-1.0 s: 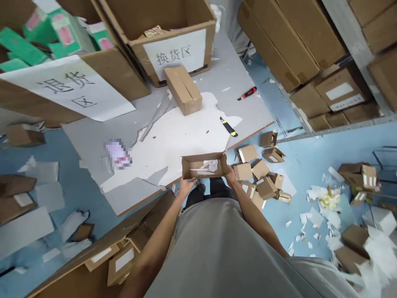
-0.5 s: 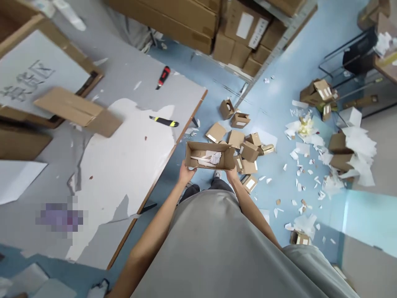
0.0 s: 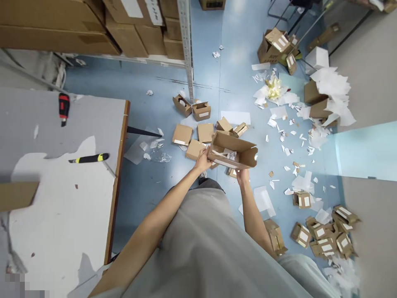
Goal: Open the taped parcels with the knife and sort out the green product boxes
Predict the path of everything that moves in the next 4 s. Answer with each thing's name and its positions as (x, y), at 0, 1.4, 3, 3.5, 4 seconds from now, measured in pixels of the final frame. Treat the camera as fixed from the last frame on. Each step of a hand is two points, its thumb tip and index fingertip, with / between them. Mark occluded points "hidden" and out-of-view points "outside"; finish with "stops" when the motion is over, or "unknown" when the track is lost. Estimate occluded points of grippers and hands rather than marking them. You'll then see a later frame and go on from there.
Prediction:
brown parcel with white label: hidden hidden outside (210, 290) outside
left hand: (212, 161)/(212, 148) (34, 243)/(31, 234) outside (207, 275)/(212, 282) outside
right hand: (242, 160)/(240, 158) (20, 211)/(36, 203) outside (209, 289)/(204, 276) unknown

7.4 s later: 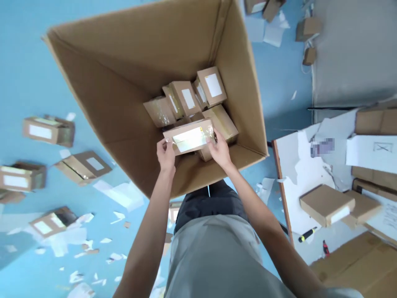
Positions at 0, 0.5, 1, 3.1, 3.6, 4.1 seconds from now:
parcel with yellow tape over its label: (189, 137) (311, 189) (322, 189) hidden (327, 194) (327, 194)
yellow-taped parcel with several labels: (182, 99) (182, 99) (182, 99) (178, 97) (175, 97) (175, 103)
left hand: (170, 140)/(169, 140) (299, 198)/(287, 187) unknown
right hand: (207, 138)/(211, 126) (346, 206)/(349, 190) (346, 199)/(346, 190) (179, 112)/(189, 109) (186, 108)/(190, 106) (215, 137)/(213, 124)

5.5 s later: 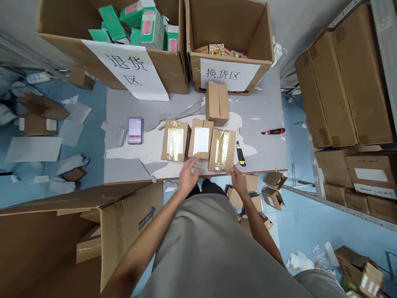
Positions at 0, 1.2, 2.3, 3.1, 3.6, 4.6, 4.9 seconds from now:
brown parcel with white label: (201, 139) (198, 139) (199, 101) stops
parcel with yellow tape over its label: (176, 141) (173, 140) hidden (176, 104) stops
yellow-taped parcel with several labels: (222, 150) (222, 150) (222, 150) (210, 152) (201, 160) (205, 152) (205, 149)
left hand: (197, 166)/(198, 157) (173, 149)/(170, 144) unknown
right hand: (230, 166)/(231, 163) (188, 149)/(193, 139) (217, 123)/(224, 117) (231, 144)/(229, 141) (222, 167)/(221, 158) (225, 158)/(223, 159) (224, 154)/(224, 155)

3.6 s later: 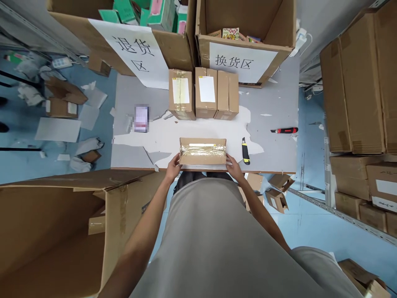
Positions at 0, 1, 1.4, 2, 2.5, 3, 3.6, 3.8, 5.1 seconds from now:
yellow-taped parcel with several labels: (203, 153) (208, 146) (208, 143) (205, 147) (205, 145) (207, 146) (207, 142) (207, 147) (213, 148)
left hand: (185, 161)/(183, 152) (188, 155)/(188, 154) (188, 153)/(188, 153) (180, 151)/(182, 149) (188, 159)/(189, 154) (187, 150)/(188, 152) (187, 154)/(187, 152) (183, 147)/(184, 145) (197, 149)/(194, 148)
right hand: (224, 163)/(224, 153) (228, 154)/(226, 155) (227, 150)/(227, 151) (229, 150)/(227, 150) (221, 158)/(222, 156) (227, 149)/(229, 158) (225, 155)/(226, 155) (226, 147)/(227, 148) (234, 148)/(232, 153)

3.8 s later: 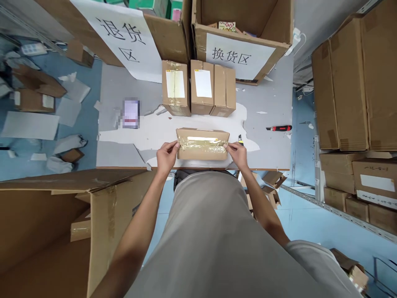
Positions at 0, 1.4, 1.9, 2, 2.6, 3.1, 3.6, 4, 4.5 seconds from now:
yellow-taped parcel with several labels: (203, 144) (210, 146) (192, 147) (187, 148) (186, 147) (200, 145) (199, 142) (198, 144) (196, 145)
left hand: (178, 144)/(179, 142) (193, 147)/(190, 145) (168, 145)/(168, 146) (159, 145)/(160, 146) (163, 145)/(161, 145) (178, 146)/(178, 143) (176, 157)/(174, 154) (174, 145)/(173, 143) (174, 98)/(167, 95)
right hand: (223, 144)/(223, 146) (231, 146)/(228, 150) (207, 152)/(208, 145) (185, 154)/(187, 144) (193, 152)/(190, 143) (222, 148)/(224, 148) (219, 159)/(219, 157) (218, 143)/(220, 147) (226, 104)/(234, 104)

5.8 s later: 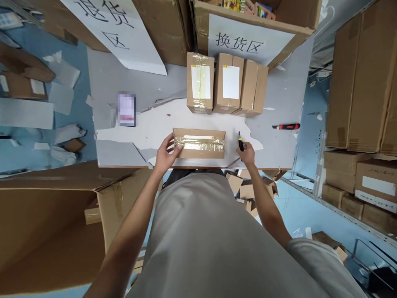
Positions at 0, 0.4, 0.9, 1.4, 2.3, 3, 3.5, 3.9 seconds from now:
yellow-taped parcel with several labels: (199, 143) (201, 144) (204, 144) (204, 144) (200, 142) (186, 142) stops
black and yellow utility knife: (241, 143) (219, 141) (188, 145) (182, 145) (240, 147) (232, 141) (216, 151) (221, 151)
left hand: (182, 146)/(174, 132) (180, 146)/(180, 139) (182, 148)/(184, 138) (182, 147)/(184, 138) (178, 145)/(180, 136) (163, 145)/(161, 136) (161, 148)/(161, 140) (200, 148)/(207, 140)
right hand: (239, 148)/(241, 145) (220, 144)/(220, 139) (197, 147)/(193, 142) (189, 146)/(189, 143) (236, 146)/(233, 147) (226, 143)/(230, 149) (212, 144)/(215, 151) (218, 151)/(219, 145)

